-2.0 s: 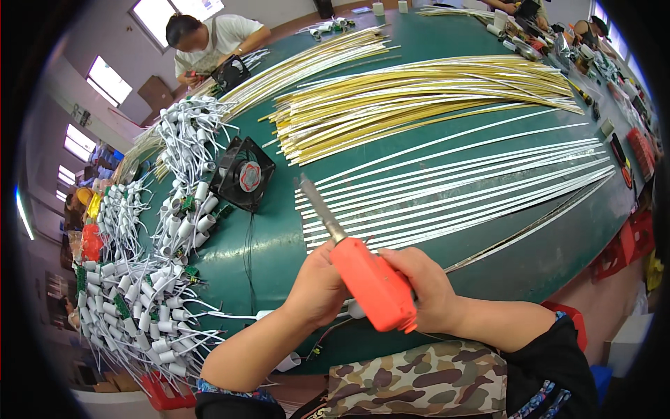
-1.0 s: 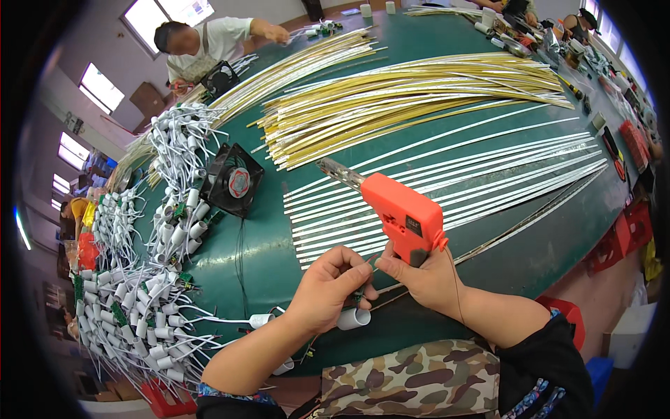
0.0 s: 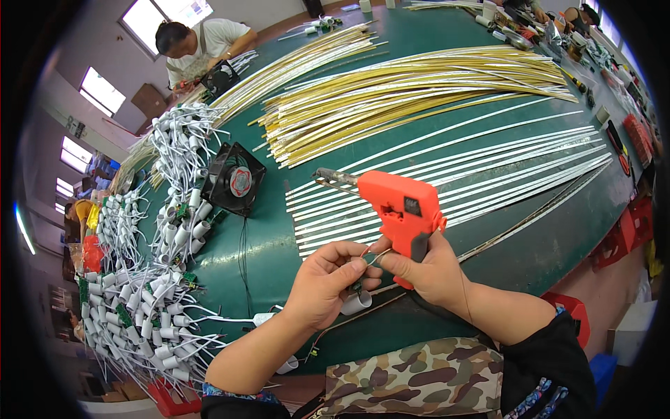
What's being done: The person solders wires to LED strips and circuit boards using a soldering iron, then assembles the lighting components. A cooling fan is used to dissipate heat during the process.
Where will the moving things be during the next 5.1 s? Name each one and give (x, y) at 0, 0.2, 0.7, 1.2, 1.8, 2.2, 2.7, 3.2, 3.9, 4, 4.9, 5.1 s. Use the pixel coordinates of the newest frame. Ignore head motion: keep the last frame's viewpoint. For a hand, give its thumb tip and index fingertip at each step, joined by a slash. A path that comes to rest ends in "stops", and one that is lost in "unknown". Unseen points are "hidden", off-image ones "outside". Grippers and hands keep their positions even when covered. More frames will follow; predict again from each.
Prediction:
orange soldering gun: (398, 207) (397, 214) (419, 216) (388, 252) (375, 274) (373, 276) (379, 270) (383, 262) (382, 264) (378, 267) (382, 262) (383, 261)
white socket with cable and circuit board: (356, 299) (357, 301) (179, 290) (250, 281) stops
left hand: (361, 262)/(365, 249) (366, 269)/(367, 263) (208, 293)/(204, 288) (304, 268)/(297, 270) (304, 269)/(297, 270) (304, 270)/(298, 270) (303, 270)/(297, 270) (300, 277)/(296, 272) (300, 268)/(295, 268) stops
right hand: (384, 257)/(386, 239) (383, 263)/(387, 242) (399, 273)/(391, 245) (394, 293)/(384, 262) (384, 308)/(375, 273) (384, 309)/(374, 282) (386, 308)/(377, 270) (389, 301)/(383, 257) (388, 301)/(381, 263) (384, 302)/(377, 264) (388, 300)/(380, 262) (389, 300)/(383, 258)

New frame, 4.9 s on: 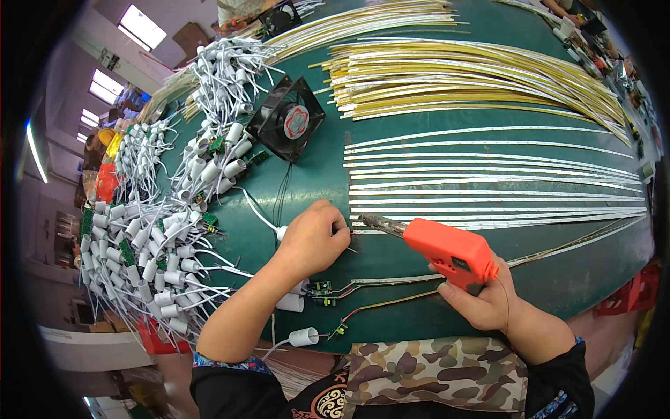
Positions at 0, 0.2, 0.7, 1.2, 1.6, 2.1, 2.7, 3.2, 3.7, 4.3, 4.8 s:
orange soldering gun: (447, 247) (449, 247) (449, 247) (450, 245) (446, 247) (438, 255) (445, 252) (454, 243) (462, 239) (528, 215) (504, 218)
white socket with cable and circuit board: (282, 234) (281, 233) (279, 233) (280, 235) (279, 234) (279, 233) (279, 233) (279, 233) (297, 228) (317, 342) (329, 355)
white LED strip: (511, 225) (511, 225) (511, 225) (511, 225) (511, 225) (511, 225) (511, 225) (511, 225) (511, 225) (467, 282) (550, 262)
left hand: (344, 232)/(336, 233) (344, 233)/(336, 233) (342, 250)/(339, 240) (345, 244)/(337, 241) (345, 238)/(336, 235) (345, 236)/(337, 238) (345, 234)/(337, 233) (344, 235)/(337, 237) (336, 237)/(329, 222) (315, 352)/(324, 313) (250, 139)/(255, 121)
right hand: (442, 290)/(445, 247) (443, 290)/(449, 243) (444, 290)/(450, 241) (445, 289)/(451, 242) (442, 290)/(447, 242) (436, 295)/(439, 253) (443, 295)/(445, 249) (448, 288)/(452, 245) (456, 286)/(461, 237) (508, 265)/(514, 209) (492, 264)/(496, 214)

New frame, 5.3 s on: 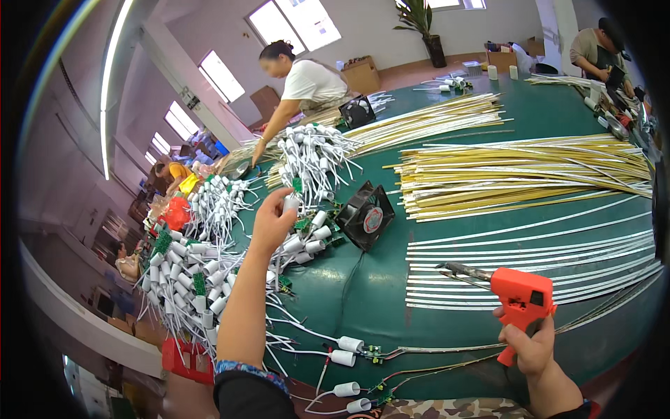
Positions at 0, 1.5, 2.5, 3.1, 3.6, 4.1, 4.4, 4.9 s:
orange soldering gun: (520, 296) (507, 294) (514, 284) (505, 304) (506, 290) (514, 303) (517, 297) (475, 321)
white socket with cable and circuit board: (292, 202) (465, 343) (452, 361) (464, 357) (460, 354) (383, 318) (324, 305) (336, 310)
left hand: (292, 211)/(293, 194) (462, 300)/(468, 295) (472, 330)/(472, 330) (476, 328)/(476, 325) (476, 324)/(470, 327) (379, 266)/(387, 261) (358, 290)/(355, 289) (398, 305)/(393, 305)
right hand: (511, 326)/(514, 293) (480, 336)/(496, 295) (495, 326)/(505, 291) (487, 334)/(519, 294) (493, 323)/(508, 288) (489, 334)/(505, 300) (491, 335)/(500, 303) (467, 352)/(468, 328)

